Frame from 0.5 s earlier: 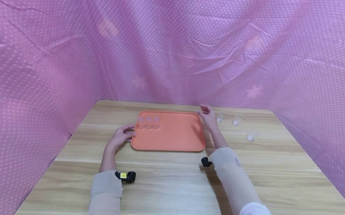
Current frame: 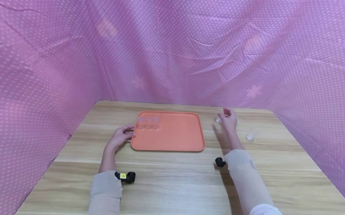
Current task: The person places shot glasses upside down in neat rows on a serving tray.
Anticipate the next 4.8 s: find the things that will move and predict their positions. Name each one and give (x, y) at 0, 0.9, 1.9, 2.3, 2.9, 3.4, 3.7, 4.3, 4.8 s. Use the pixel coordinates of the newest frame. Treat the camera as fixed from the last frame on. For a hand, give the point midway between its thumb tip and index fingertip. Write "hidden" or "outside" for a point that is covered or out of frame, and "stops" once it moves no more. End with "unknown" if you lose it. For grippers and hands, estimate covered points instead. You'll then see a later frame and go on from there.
clear shot glass: (218, 118) (219, 119) (219, 119) (219, 120) (217, 114) (208, 109) (199, 109) (184, 111) (174, 112)
right hand: (218, 111) (218, 117) (216, 120) (216, 120) (213, 115) (204, 110) (197, 111) (181, 113) (174, 115)

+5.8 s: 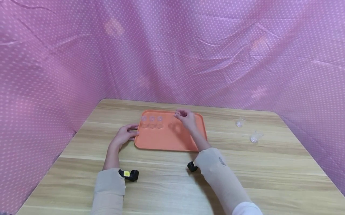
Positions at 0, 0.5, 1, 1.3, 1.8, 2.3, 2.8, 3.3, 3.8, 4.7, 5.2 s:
clear shot glass: (175, 116) (171, 120) (168, 122) stops
right hand: (173, 113) (167, 116) (164, 118) (163, 118) (163, 118) (180, 110) (218, 105) (249, 112) (261, 118) (255, 135) (252, 137)

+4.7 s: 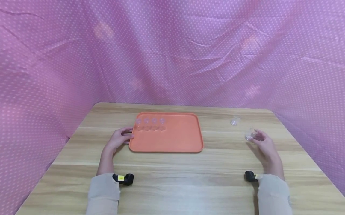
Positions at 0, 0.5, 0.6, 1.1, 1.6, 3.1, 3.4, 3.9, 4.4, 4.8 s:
clear shot glass: (250, 135) (250, 135) (250, 135) (250, 135) (249, 130) (214, 123) (206, 121) (192, 119) (184, 118) (178, 120)
right hand: (249, 133) (247, 135) (247, 136) (247, 136) (244, 131) (209, 124) (201, 122) (188, 121) (181, 120) (179, 120)

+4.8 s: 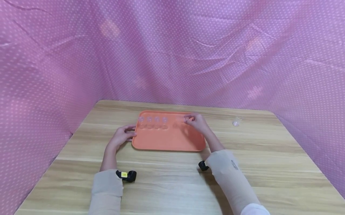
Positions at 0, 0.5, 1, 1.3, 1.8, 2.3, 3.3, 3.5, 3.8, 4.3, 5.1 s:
clear shot glass: (181, 119) (179, 120) (174, 123) stops
right hand: (182, 119) (177, 117) (171, 119) (169, 119) (169, 119) (182, 116) (231, 108) (239, 110) (240, 116) (235, 120) (234, 123)

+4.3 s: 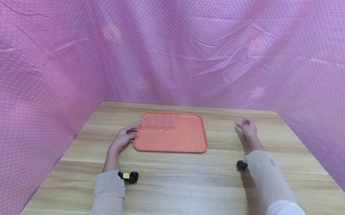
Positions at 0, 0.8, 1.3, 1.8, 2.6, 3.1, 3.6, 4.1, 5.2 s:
clear shot glass: (240, 122) (240, 123) (240, 123) (237, 122) (229, 119) (221, 117) (209, 116) (197, 117) (186, 121)
right hand: (238, 121) (236, 124) (236, 124) (233, 124) (225, 119) (217, 118) (206, 118) (195, 119) (184, 117)

